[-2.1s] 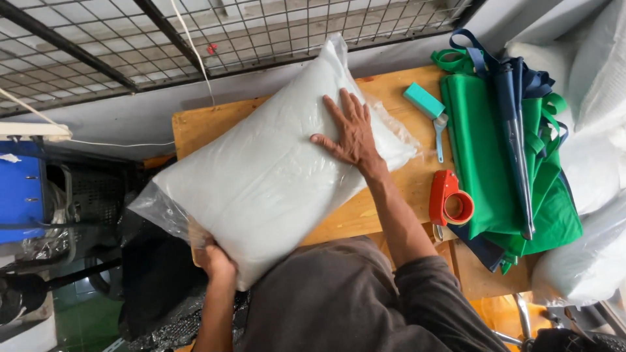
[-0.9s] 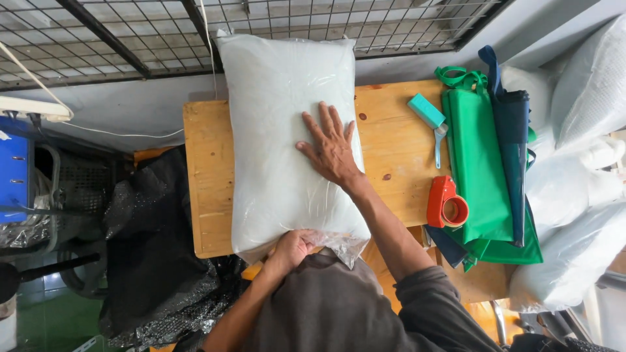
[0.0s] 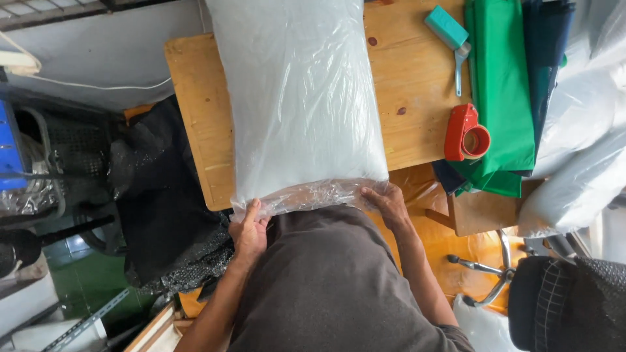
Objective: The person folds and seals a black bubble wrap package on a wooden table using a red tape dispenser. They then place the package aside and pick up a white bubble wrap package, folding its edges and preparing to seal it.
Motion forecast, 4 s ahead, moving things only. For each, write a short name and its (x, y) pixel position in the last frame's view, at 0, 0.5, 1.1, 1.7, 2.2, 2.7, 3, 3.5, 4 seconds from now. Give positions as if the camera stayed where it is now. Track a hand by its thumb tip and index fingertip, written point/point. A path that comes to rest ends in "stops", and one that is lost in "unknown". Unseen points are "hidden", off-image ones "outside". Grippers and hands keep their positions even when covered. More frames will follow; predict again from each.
white pillow in clear plastic bag: (301, 88) (305, 89) (306, 85) (306, 79) (306, 85) (308, 75) (308, 72) (305, 67) (307, 88)
left hand: (259, 199)/(249, 200) (247, 213)/(227, 212) (249, 220)/(252, 211) (252, 198)/(251, 200) (253, 179)/(249, 188) (323, 178)/(316, 174) (313, 168)/(306, 168) (316, 168)/(303, 157) (324, 196)/(276, 150)
right hand: (360, 190)/(367, 192) (384, 206)/(395, 178) (345, 214)/(343, 190) (373, 173)/(375, 176) (370, 160)/(371, 163) (366, 157)/(373, 162) (382, 176)/(384, 157) (383, 149)/(390, 139) (393, 160)/(387, 156)

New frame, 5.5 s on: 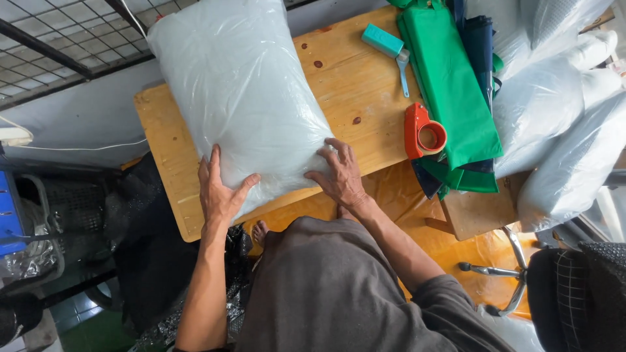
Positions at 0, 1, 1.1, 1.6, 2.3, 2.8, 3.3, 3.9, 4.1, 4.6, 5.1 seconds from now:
white pillow in clear plastic bag: (245, 96) (250, 120) (250, 119) (248, 115) (247, 104) (240, 100) (240, 104) stops
red tape dispenser: (423, 133) (423, 133) (423, 133) (423, 133) (419, 126) (355, 153) (281, 177) (286, 188) (286, 200) (280, 206) (274, 206)
left hand: (259, 176)/(215, 144) (263, 175)/(219, 148) (263, 175)/(220, 147) (265, 178)/(223, 150) (262, 176)/(220, 147) (261, 175)/(217, 147) (254, 175)/(212, 151) (224, 158)/(239, 148) (228, 167)/(251, 155) (244, 177)/(250, 162) (244, 177)/(242, 162)
right hand: (307, 174)/(320, 152) (305, 174)/(322, 157) (307, 174)/(323, 156) (307, 174)/(322, 157) (398, 141)/(422, 133) (358, 167)/(358, 161) (285, 190)/(285, 185) (289, 203)/(290, 195) (294, 216)/(296, 206) (288, 229)/(296, 214) (281, 234)/(292, 212)

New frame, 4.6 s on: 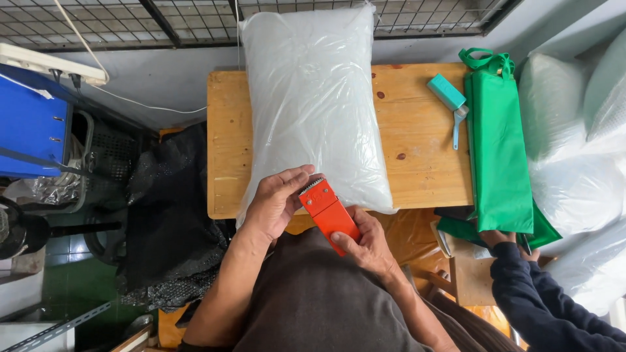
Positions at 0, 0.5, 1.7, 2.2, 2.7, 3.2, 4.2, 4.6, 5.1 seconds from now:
red tape dispenser: (329, 213) (320, 211) (360, 188) (410, 158) (398, 179) (404, 172) stops
left hand: (304, 177)/(309, 165) (304, 177)/(302, 162) (336, 206)/(330, 180) (320, 181)/(298, 147) (315, 180)/(289, 148) (259, 170)/(278, 150) (268, 184)/(298, 161) (290, 197)/(299, 161) (316, 214)/(298, 179)
right hand: (329, 236)/(337, 225) (319, 239)/(332, 222) (350, 207)/(363, 207) (397, 165)/(408, 173) (386, 191)/(398, 190) (415, 163)/(422, 159) (317, 186)/(323, 191) (323, 193)/(327, 197) (381, 188)/(387, 191)

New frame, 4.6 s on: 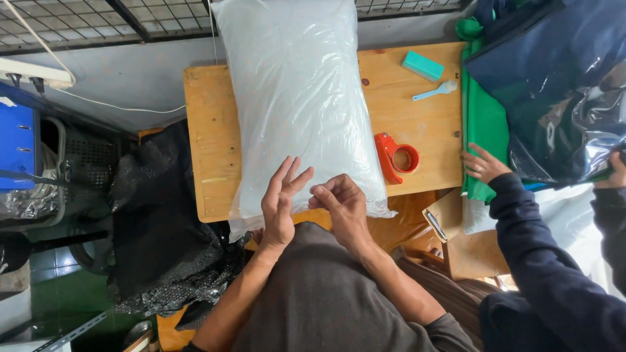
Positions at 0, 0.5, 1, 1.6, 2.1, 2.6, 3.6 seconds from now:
left hand: (284, 196)/(289, 157) (311, 210)/(290, 176) (309, 184)/(303, 189) (304, 181)/(302, 185) (304, 190)/(303, 187) (301, 185)/(298, 187) (306, 176)/(292, 179)
right hand: (316, 188)/(321, 191) (375, 179)/(381, 182) (327, 212)/(336, 203) (317, 190)/(322, 188) (302, 182)/(308, 184) (309, 185)/(319, 175) (313, 174)/(326, 179)

